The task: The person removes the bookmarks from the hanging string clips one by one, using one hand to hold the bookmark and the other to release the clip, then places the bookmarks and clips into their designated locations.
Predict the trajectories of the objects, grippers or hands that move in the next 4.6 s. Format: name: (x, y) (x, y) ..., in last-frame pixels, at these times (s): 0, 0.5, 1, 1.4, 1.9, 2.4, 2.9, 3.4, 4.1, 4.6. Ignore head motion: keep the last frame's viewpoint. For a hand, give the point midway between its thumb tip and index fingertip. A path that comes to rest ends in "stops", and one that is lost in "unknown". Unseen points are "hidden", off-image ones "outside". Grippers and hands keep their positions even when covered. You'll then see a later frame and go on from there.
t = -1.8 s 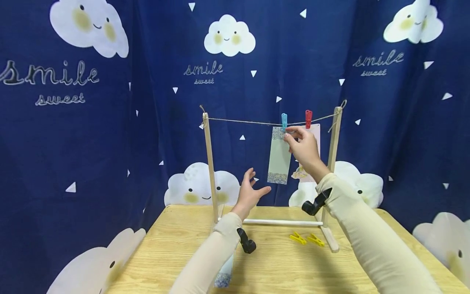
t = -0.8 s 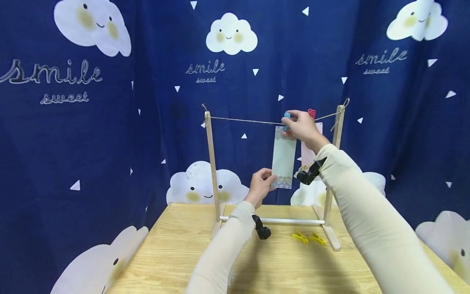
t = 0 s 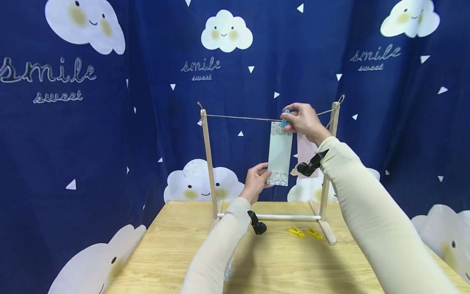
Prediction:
pale green floral bookmark: (280, 154) (279, 152) (275, 154) (269, 157) (265, 162) (261, 171) (254, 179) (244, 189) (237, 208) (233, 223)
blue clothespin: (285, 119) (285, 118) (290, 110) (294, 115) (296, 129) (298, 142) (300, 155) (301, 169) (299, 190) (299, 204)
left hand: (275, 168) (275, 167) (271, 168) (264, 171) (260, 177) (256, 187) (249, 195) (240, 205) (231, 220) (227, 235)
right hand: (284, 114) (288, 112) (295, 105) (301, 108) (301, 120) (303, 132) (305, 147) (304, 159) (300, 181) (298, 196)

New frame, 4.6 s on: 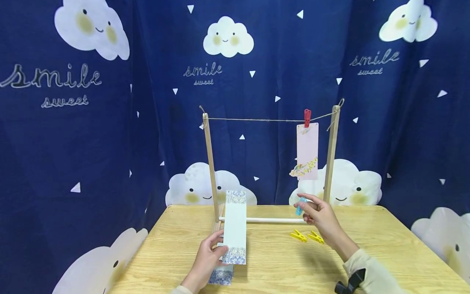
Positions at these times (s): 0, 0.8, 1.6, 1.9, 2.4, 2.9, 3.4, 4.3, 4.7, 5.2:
pale green floral bookmark: (235, 225) (228, 250) (227, 258) stops
blue clothespin: (300, 207) (303, 238) (303, 243) (304, 244) (303, 245) (303, 244) (302, 243) (302, 245) (304, 250) (304, 250)
left hand: (228, 237) (222, 251) (226, 264) (222, 265) (217, 265) (217, 267) (216, 268) (221, 269) (221, 257) (223, 243)
right hand: (300, 199) (302, 228) (300, 236) (299, 236) (299, 237) (299, 237) (299, 240) (299, 243) (302, 232) (308, 218)

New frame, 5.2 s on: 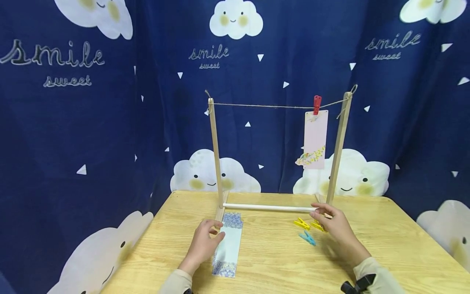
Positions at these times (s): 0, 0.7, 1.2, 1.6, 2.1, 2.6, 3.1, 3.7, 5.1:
red clothespin: (316, 105) (316, 105) (316, 105) (316, 105) (316, 105) (316, 105) (316, 105) (319, 107) (326, 96)
left hand: (227, 230) (243, 210) (252, 191) (263, 177) (279, 165) (295, 160) (307, 163) (311, 165) (303, 160)
right hand: (313, 208) (324, 188) (329, 170) (333, 150) (331, 137) (331, 107) (322, 101) (317, 103) (333, 92)

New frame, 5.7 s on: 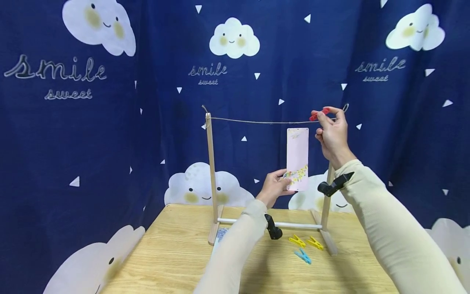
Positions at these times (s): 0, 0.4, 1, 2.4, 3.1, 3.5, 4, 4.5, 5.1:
pink bookmark with yellow flowers: (297, 159) (288, 162) (283, 171) (260, 200) (246, 223) (239, 235) (231, 241) (227, 251) (228, 263)
red clothespin: (319, 115) (318, 123) (319, 134) (312, 171) (315, 200) (316, 220) (322, 235) (318, 242) (318, 246)
left hand: (293, 174) (284, 177) (278, 187) (256, 218) (241, 240) (232, 252) (225, 259) (218, 268) (218, 277)
right hand: (324, 111) (321, 117) (320, 128) (310, 167) (313, 195) (314, 213) (321, 229) (317, 240) (315, 243)

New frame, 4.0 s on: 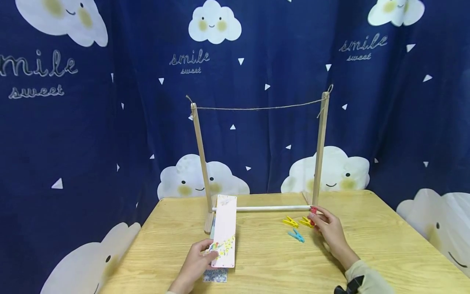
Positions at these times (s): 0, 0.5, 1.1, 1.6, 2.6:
pink bookmark with yellow flowers: (225, 229) (221, 240) (223, 251) (220, 254) (220, 255)
red clothespin: (313, 216) (310, 223) (310, 226) (309, 227) (310, 231)
left hand: (220, 247) (215, 256) (215, 265) (212, 266) (210, 269)
right hand: (312, 210) (308, 221) (307, 224) (306, 225) (307, 229)

